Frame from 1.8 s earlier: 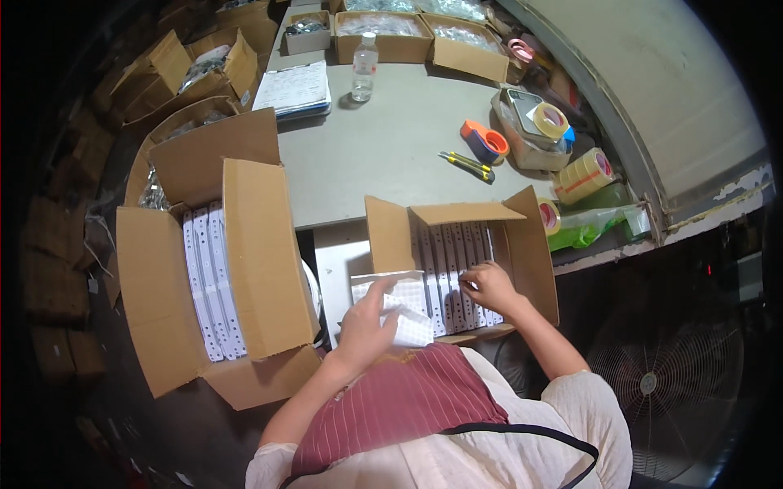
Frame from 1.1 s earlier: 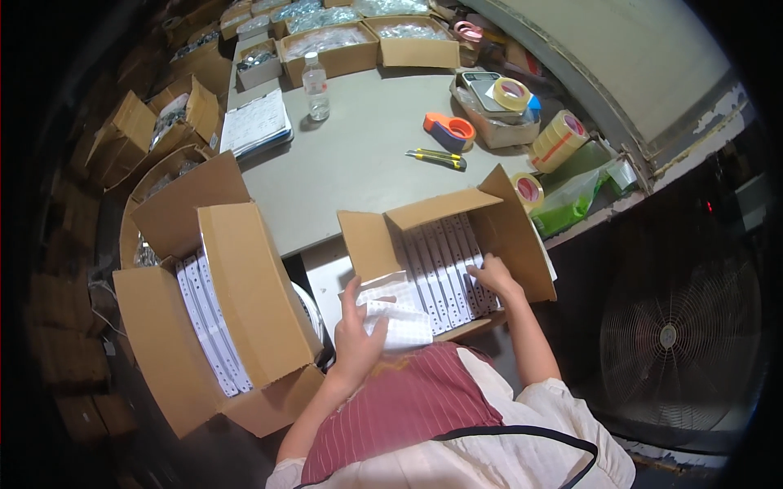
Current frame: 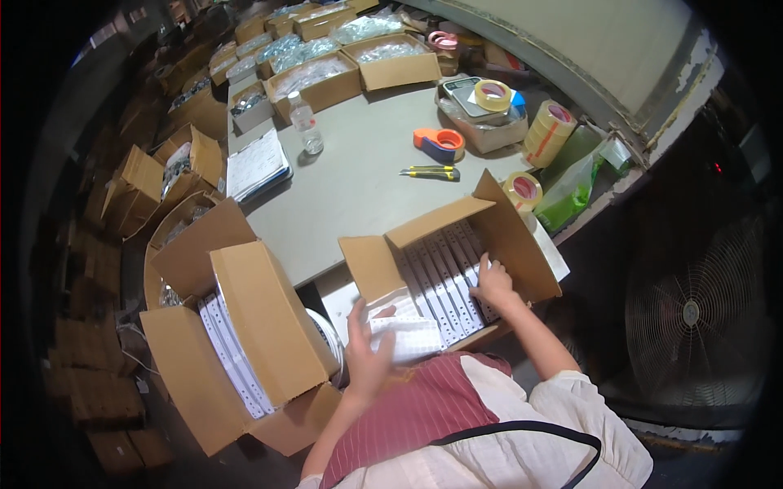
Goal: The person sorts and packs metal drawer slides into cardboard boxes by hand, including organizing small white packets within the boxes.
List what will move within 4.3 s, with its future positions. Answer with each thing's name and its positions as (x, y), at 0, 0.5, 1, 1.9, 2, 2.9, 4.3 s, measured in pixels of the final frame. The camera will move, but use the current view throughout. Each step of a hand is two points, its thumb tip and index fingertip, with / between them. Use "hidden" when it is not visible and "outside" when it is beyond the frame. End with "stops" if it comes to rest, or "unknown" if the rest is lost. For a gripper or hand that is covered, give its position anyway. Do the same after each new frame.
white sticker sheet: (406, 326) (404, 327) (391, 321) (391, 322) (394, 320) (385, 323) (384, 318)
left hand: (391, 333)/(365, 301) (392, 338)/(375, 307) (376, 329)/(352, 303) (380, 329)/(361, 304) (379, 328)/(359, 304) (375, 334)/(364, 312) (373, 331)/(354, 307)
right hand: (471, 294)/(488, 255) (477, 253)/(480, 251) (472, 232)/(478, 216) (479, 242)/(480, 243) (485, 249)/(489, 249) (485, 244)/(481, 234) (485, 300)/(500, 270)

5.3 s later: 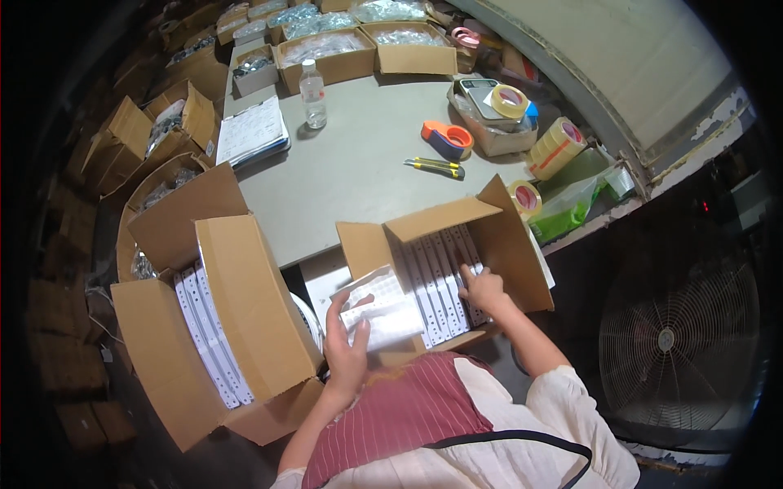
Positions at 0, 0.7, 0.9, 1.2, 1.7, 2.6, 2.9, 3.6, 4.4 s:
white sticker sheet: (383, 309) (379, 333) (378, 345) (347, 384) (319, 462) (199, 474) (170, 449) (173, 449) (172, 423)
bundle of white drawer slides: (472, 267) (470, 268) (467, 267) (467, 270) (482, 288) (228, 344) (264, 308) (256, 306) (272, 302)
left hand: (365, 325)/(350, 295) (362, 357)/(345, 326) (361, 374)/(339, 345) (334, 418)/(306, 398) outside/(290, 480) outside/(179, 475) (167, 468)/(155, 453) (172, 470)/(160, 455) (177, 449)/(165, 422)
right hand: (459, 297)/(468, 269) (462, 290)/(488, 255) (460, 290)/(482, 257) (459, 285)/(482, 260) (492, 304)/(479, 295) (234, 366)/(238, 345) (261, 326)/(270, 307) (276, 347)/(263, 309) (322, 319)/(326, 297)

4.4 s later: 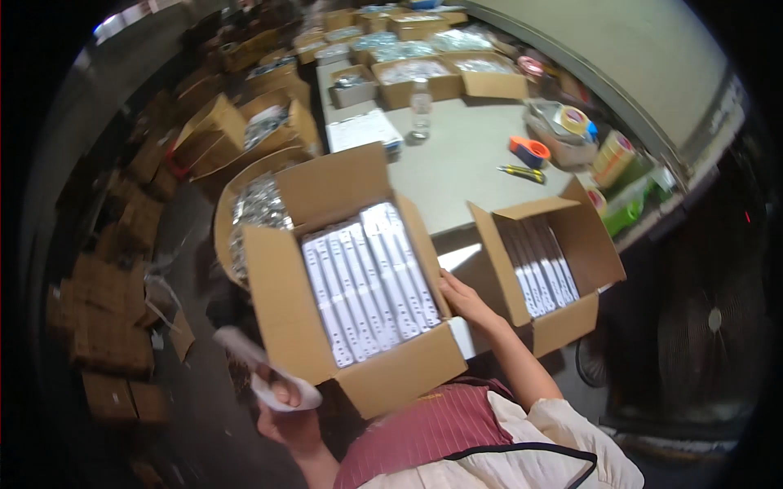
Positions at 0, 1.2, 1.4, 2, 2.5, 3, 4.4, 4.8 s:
white sticker sheet: (272, 375) (244, 356) (247, 351) (255, 348) (263, 351) (266, 355) (237, 357) (243, 359)
bundle of white drawer slides: (540, 265) (525, 263) (533, 263) (482, 300) (358, 276) (348, 280) (358, 279) (358, 279)
bundle of white drawer slides: hidden (514, 268) (514, 268) hidden hidden hidden (519, 270) (519, 282)
left hand: (270, 404)/(262, 375) (249, 384)/(247, 371) (253, 381)/(251, 365) (259, 383)/(249, 358) (266, 387)/(259, 359) (268, 390)/(262, 363) (243, 386)/(243, 367) (249, 388)/(248, 373)
right hand: (438, 284)/(437, 272) (520, 295)/(540, 268) (528, 289)/(542, 267) (520, 359)/(493, 293) (343, 318)/(362, 268) (346, 334)/(337, 309) (518, 295)/(530, 277) (549, 332)/(537, 310)

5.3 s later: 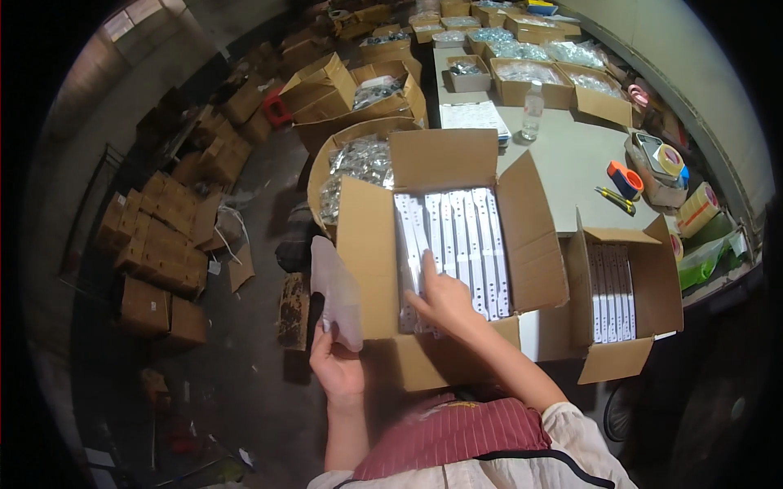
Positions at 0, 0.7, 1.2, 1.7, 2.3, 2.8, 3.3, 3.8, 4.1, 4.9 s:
white sticker sheet: (336, 295) (325, 313) (336, 336) (424, 324) (539, 334) (591, 346) (596, 336) (586, 334) (581, 333) (587, 328)
left hand: (328, 328)/(329, 304) (317, 347)/(320, 319) (333, 367)/(319, 342) (431, 355)/(434, 332) (570, 346)/(573, 335) (599, 349)/(596, 335) (596, 340)/(589, 329) (589, 336)/(580, 325) (590, 329)/(582, 318) (586, 329)/(581, 321)
right hand: (412, 294)/(434, 253) (405, 300)/(413, 258) (400, 269)/(401, 235) (458, 351)/(458, 332) (586, 338)/(589, 327) (609, 332)/(605, 326) (577, 280)/(579, 279) (578, 291)/(577, 291) (605, 315)/(606, 305) (599, 285)/(596, 283)

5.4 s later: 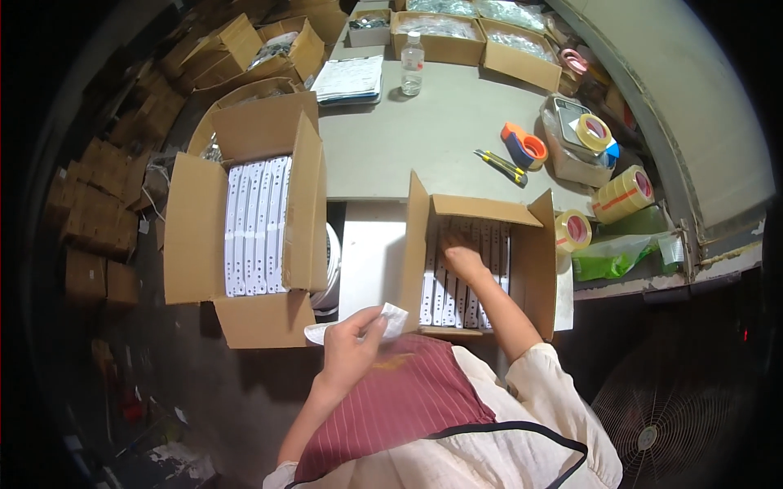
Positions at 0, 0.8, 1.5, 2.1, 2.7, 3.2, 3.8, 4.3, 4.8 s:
white sticker sheet: (389, 322) (383, 332) (382, 334) (403, 333) (387, 332) (387, 334) (403, 328) (399, 328) (407, 330)
left hand: (382, 321)/(381, 310) (378, 330)/(379, 317) (385, 337)/(387, 324) (390, 335)/(390, 322) (375, 336)/(376, 325) (397, 339)/(403, 325) (395, 336)/(399, 323) (390, 334)/(395, 324) (406, 330)/(412, 322)
right hand: (444, 258)/(443, 248) (405, 329)/(401, 296) (403, 324)/(403, 313) (465, 241)/(470, 242) (453, 277)/(451, 267) (418, 325)/(418, 315) (462, 242)/(465, 240) (465, 279)/(463, 268) (433, 317)/(431, 306)

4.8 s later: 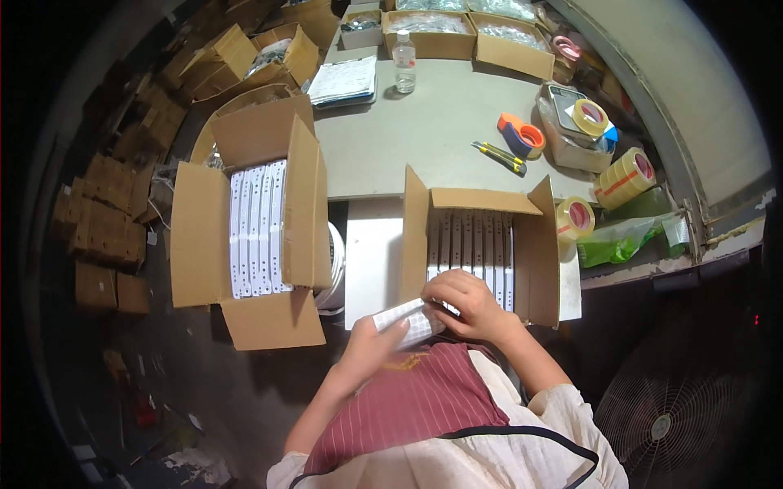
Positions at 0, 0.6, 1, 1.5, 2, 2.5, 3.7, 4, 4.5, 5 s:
left hand: (409, 323)/(415, 315) (409, 321)/(413, 311) (405, 319)/(408, 309) (406, 321)/(410, 311) (412, 322)/(417, 310) (406, 321)/(408, 307) (407, 321)/(412, 311) (409, 321)/(414, 312) (401, 319)/(404, 310) (399, 320)/(400, 308)
right hand: (435, 309)/(432, 298) (446, 263)/(448, 257) (481, 253)/(482, 241) (447, 290)/(445, 282) (437, 302)/(437, 295) (497, 246)/(500, 241) (440, 304)/(434, 296) (441, 299)/(436, 293) (504, 244)/(504, 236) (502, 246)/(501, 235)

